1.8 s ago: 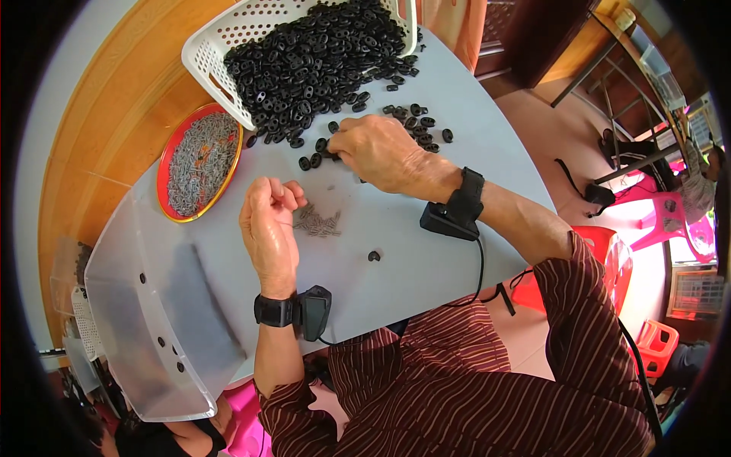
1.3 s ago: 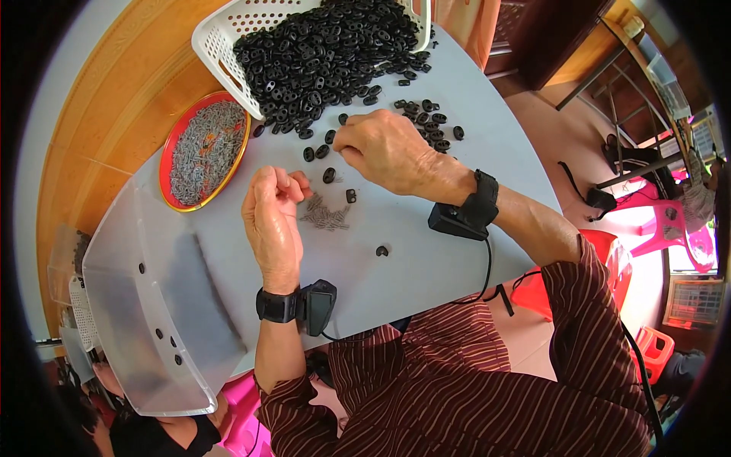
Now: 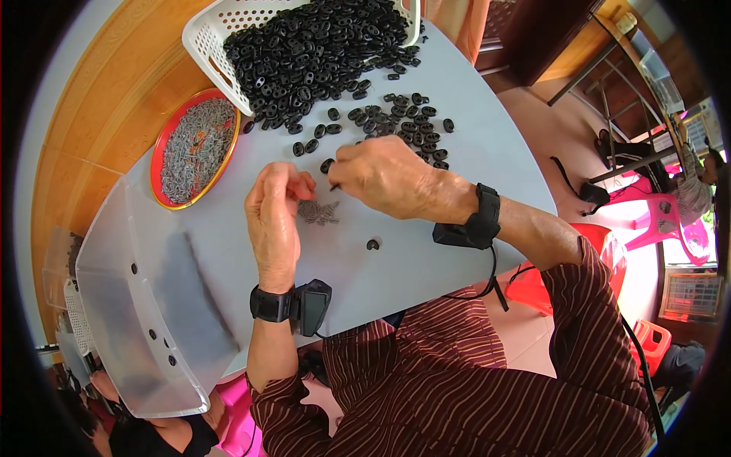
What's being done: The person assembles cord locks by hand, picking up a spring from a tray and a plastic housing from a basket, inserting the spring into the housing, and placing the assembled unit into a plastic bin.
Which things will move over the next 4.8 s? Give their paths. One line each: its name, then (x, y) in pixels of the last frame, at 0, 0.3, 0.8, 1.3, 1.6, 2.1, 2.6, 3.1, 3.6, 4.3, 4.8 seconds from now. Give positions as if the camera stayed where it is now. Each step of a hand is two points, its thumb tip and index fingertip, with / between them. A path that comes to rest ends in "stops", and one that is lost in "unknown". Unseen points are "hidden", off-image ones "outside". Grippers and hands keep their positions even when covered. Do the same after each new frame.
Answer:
black plastic cord lock plunger: (335, 186) (309, 175) (285, 159) (235, 159) (234, 163) (239, 161) (242, 162) (245, 162) (260, 162) (311, 169) (314, 169)
left hand: (278, 166)/(296, 182) (294, 168)/(314, 183) (281, 162)/(302, 166) (225, 164)/(236, 156) (222, 168)/(233, 161) (228, 166)/(240, 162) (229, 166)/(241, 162) (233, 165)/(245, 162) (248, 165)/(259, 161) (307, 173)/(312, 170) (311, 174)/(313, 165)
right hand: (348, 183)/(344, 179) (328, 167)/(316, 161) (297, 151)/(294, 148) (295, 168)/(289, 165) (293, 186)/(291, 182) (299, 178)/(297, 175) (308, 196)/(306, 196) (310, 200)/(310, 200) (314, 183)/(314, 177) (323, 158)/(320, 164) (327, 154)/(322, 163)

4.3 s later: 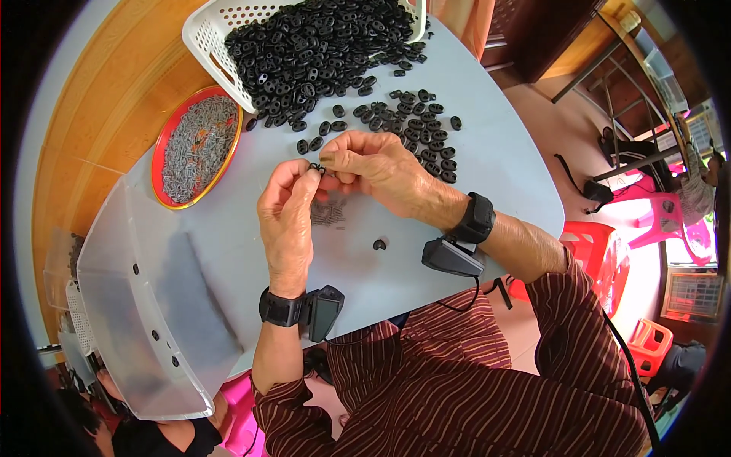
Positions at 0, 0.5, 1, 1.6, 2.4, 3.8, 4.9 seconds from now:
left hand: (312, 172)/(318, 168) (316, 172)/(319, 163) (319, 174)/(322, 166) (309, 172)/(315, 169) (320, 172)/(331, 172) (326, 166)/(321, 158) (319, 163)/(335, 166)
right hand: (329, 156)/(326, 162) (333, 153)/(327, 161) (329, 156)/(326, 166) (331, 153)/(327, 162) (330, 160)/(329, 171) (355, 144)/(357, 153) (352, 156)/(340, 160)

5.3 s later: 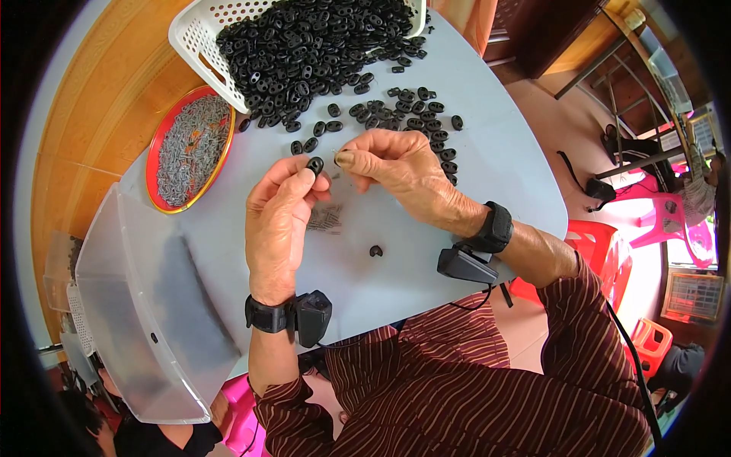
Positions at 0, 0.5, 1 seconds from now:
right hand: (344, 159)/(340, 164) (338, 172)/(343, 183) (340, 177)/(346, 187)

